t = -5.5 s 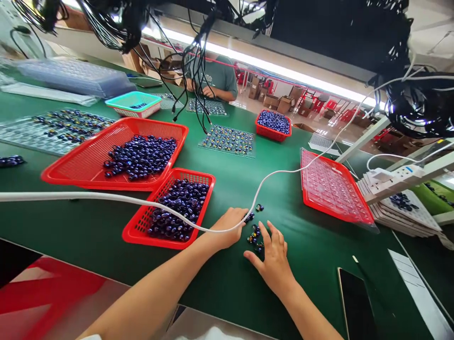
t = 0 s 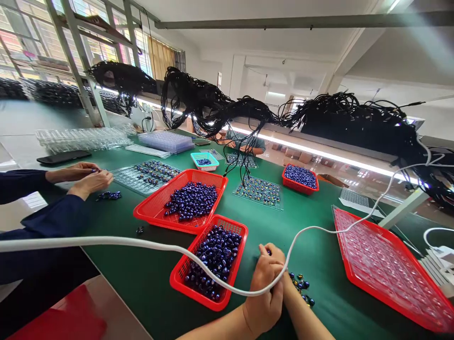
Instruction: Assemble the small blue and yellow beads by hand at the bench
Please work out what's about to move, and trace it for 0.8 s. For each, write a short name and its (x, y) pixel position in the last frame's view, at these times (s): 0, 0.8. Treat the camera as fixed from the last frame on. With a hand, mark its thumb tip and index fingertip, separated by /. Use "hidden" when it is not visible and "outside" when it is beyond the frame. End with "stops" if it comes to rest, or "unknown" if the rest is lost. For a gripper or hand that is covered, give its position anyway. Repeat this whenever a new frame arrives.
small bunch of blue beads: (269, 251) (259, 220)
right hand: (263, 239)/(267, 249) (262, 212)/(256, 212)

